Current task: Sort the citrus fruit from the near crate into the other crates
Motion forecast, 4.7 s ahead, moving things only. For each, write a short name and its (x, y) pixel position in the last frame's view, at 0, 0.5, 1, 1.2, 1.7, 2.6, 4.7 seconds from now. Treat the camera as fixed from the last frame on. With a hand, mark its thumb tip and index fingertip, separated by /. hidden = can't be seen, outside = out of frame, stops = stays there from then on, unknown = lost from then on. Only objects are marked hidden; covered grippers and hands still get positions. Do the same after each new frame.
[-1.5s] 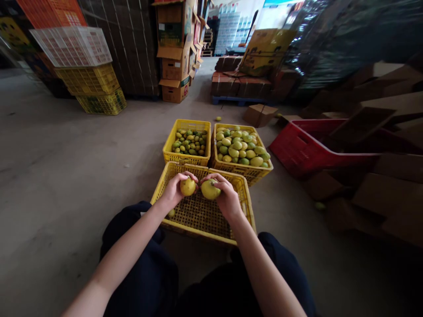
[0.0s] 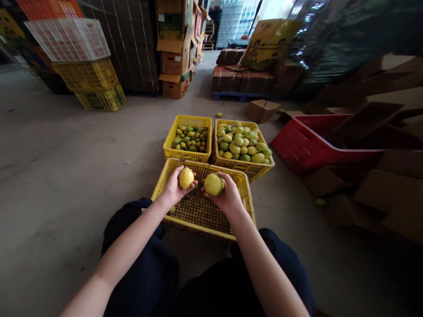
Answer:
small yellow lemon: (186, 178) (183, 177) (179, 172) (180, 172) (183, 174) (187, 172) (200, 177)
large yellow-green lemon with dark spot: (213, 184) (220, 182) (225, 184) (226, 183) (224, 182) (216, 183) (213, 185)
left hand: (184, 167)/(190, 170) (178, 166)/(187, 167) (175, 165)/(183, 165) (177, 167)/(183, 164) (179, 167)/(186, 166) (182, 168)/(187, 165) (198, 171)/(193, 173)
right hand: (216, 173)/(210, 175) (221, 170)/(216, 174) (227, 179)/(222, 177) (230, 177)/(222, 176) (229, 173)/(221, 174) (220, 179)/(217, 176) (215, 175)/(208, 178)

